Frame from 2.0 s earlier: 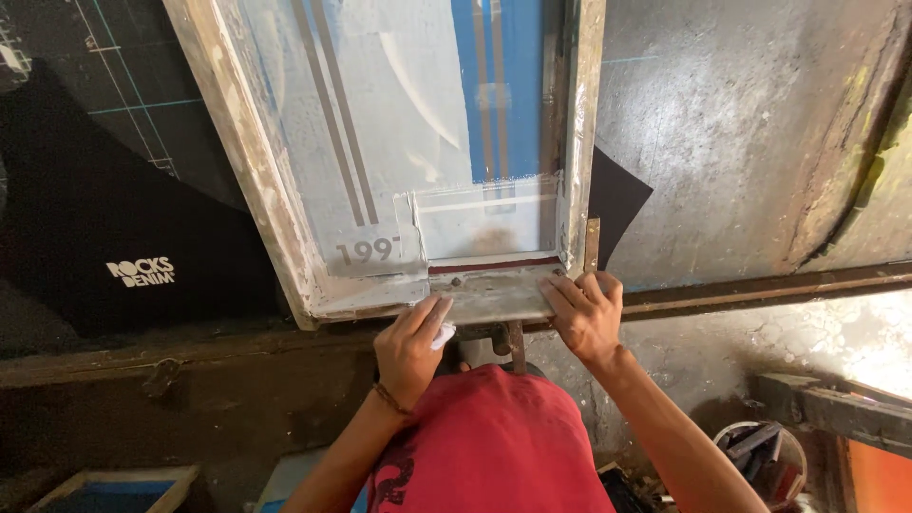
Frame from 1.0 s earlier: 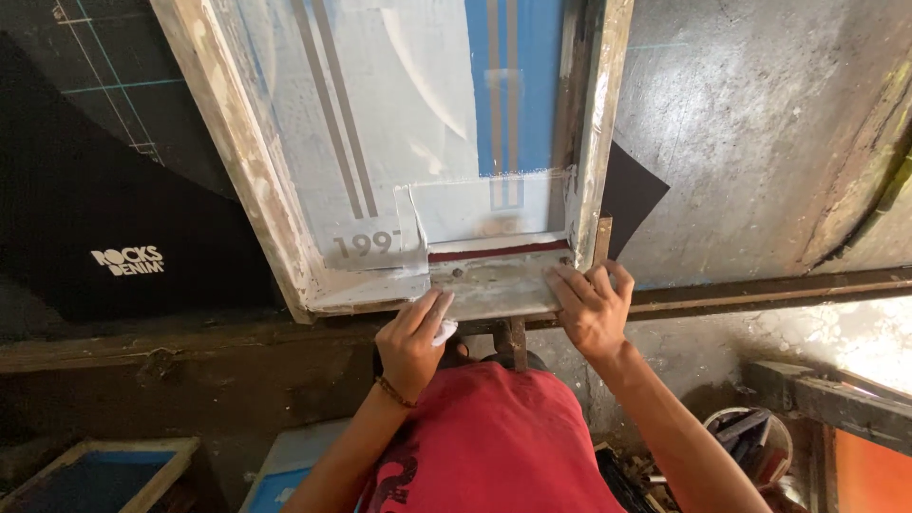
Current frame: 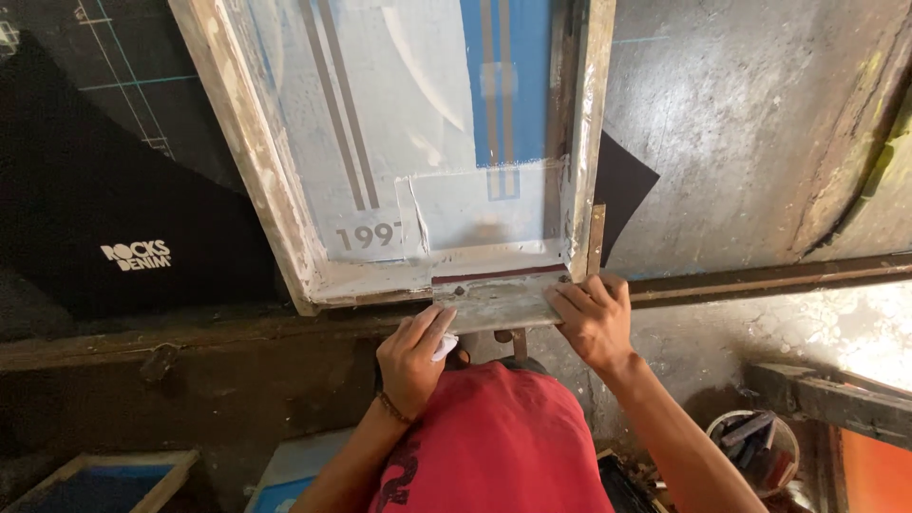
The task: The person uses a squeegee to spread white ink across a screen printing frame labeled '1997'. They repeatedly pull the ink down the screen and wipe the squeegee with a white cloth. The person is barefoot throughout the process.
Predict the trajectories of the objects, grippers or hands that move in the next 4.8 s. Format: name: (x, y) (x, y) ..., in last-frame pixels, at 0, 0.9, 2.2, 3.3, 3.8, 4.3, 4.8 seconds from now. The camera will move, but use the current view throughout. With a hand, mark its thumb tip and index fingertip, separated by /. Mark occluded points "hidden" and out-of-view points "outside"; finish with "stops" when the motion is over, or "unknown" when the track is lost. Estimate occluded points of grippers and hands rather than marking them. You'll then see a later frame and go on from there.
metal squeegee with red blade: (499, 301) (598, 197) (608, 169) (586, 166) (570, 167) (625, 156) (623, 164)
wooden screen printing frame marked 1997: (409, 125) (415, 113) (416, 113) (403, 100) (390, 107) (421, 121) (422, 112)
small white cloth: (445, 346) (267, 269) (256, 245) (260, 258) (253, 267) (267, 249) (277, 243)
left hand: (437, 322)/(456, 306) (282, 246)/(271, 232) (247, 213)/(265, 228) (256, 220)/(259, 223) (250, 220)/(247, 230) (264, 207)/(265, 202) (271, 208)/(270, 192)
right hand: (553, 300)/(553, 302) (594, 232)/(602, 246) (608, 206)/(615, 232) (593, 205)/(608, 232) (581, 204)/(597, 226) (618, 197)/(621, 218) (616, 207)/(618, 226)

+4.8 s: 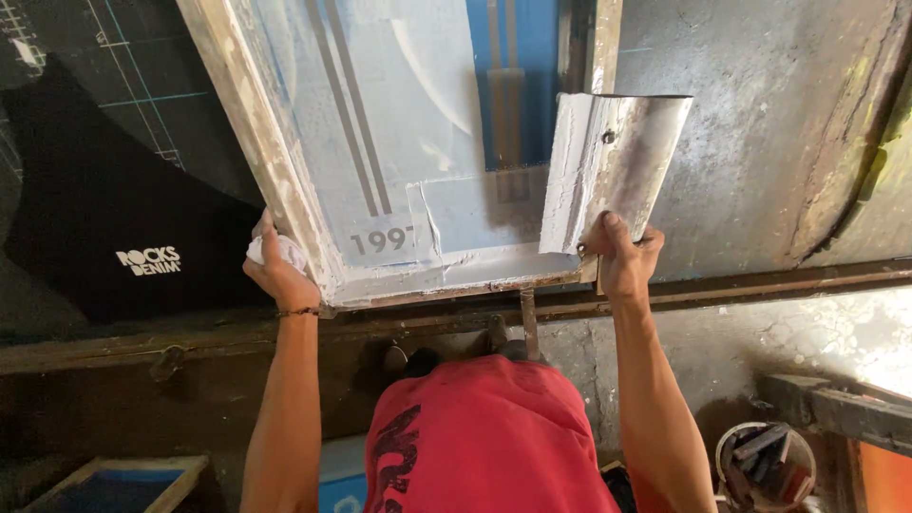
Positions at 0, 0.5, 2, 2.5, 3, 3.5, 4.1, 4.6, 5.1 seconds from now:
metal squeegee with red blade: (613, 174) (612, 179) (493, 258) (491, 257) (489, 259) (493, 227) (471, 249) (487, 237) (492, 258)
wooden screen printing frame marked 1997: (416, 125) (421, 130) (402, 154) stops
small white cloth: (276, 252) (278, 253) (436, 302) (429, 272) (431, 270) (423, 249) (416, 306) (429, 283) (438, 307)
left hand: (271, 219)/(270, 203) (272, 218)/(270, 201) (435, 285)/(443, 265) (439, 270)/(434, 251) (440, 265)/(433, 252) (433, 241)/(431, 223) (422, 290)/(421, 276) (432, 266)/(434, 250) (440, 292)/(443, 274)
right hand: (607, 216)/(609, 234) (607, 220)/(611, 239) (534, 265)/(538, 257) (531, 258)/(545, 246) (532, 264)/(553, 254) (527, 219)/(548, 215) (511, 244)/(520, 242) (539, 232)/(543, 230) (536, 257)/(541, 252)

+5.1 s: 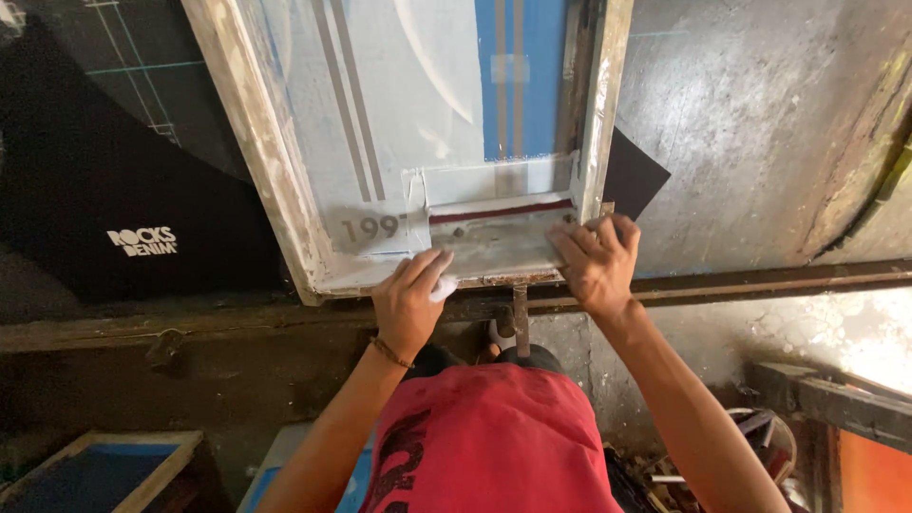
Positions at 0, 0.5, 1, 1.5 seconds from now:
metal squeegee with red blade: (502, 239) (503, 278) (503, 295) (525, 244)
small white cloth: (443, 288) (448, 323) (448, 338) (351, 287)
left hand: (445, 273)/(451, 255) (447, 304)/(457, 289) (443, 314)/(455, 303) (369, 260)/(355, 241)
right hand: (547, 240)/(552, 235) (559, 283)/(549, 273) (551, 299)/(550, 293) (560, 249)/(577, 254)

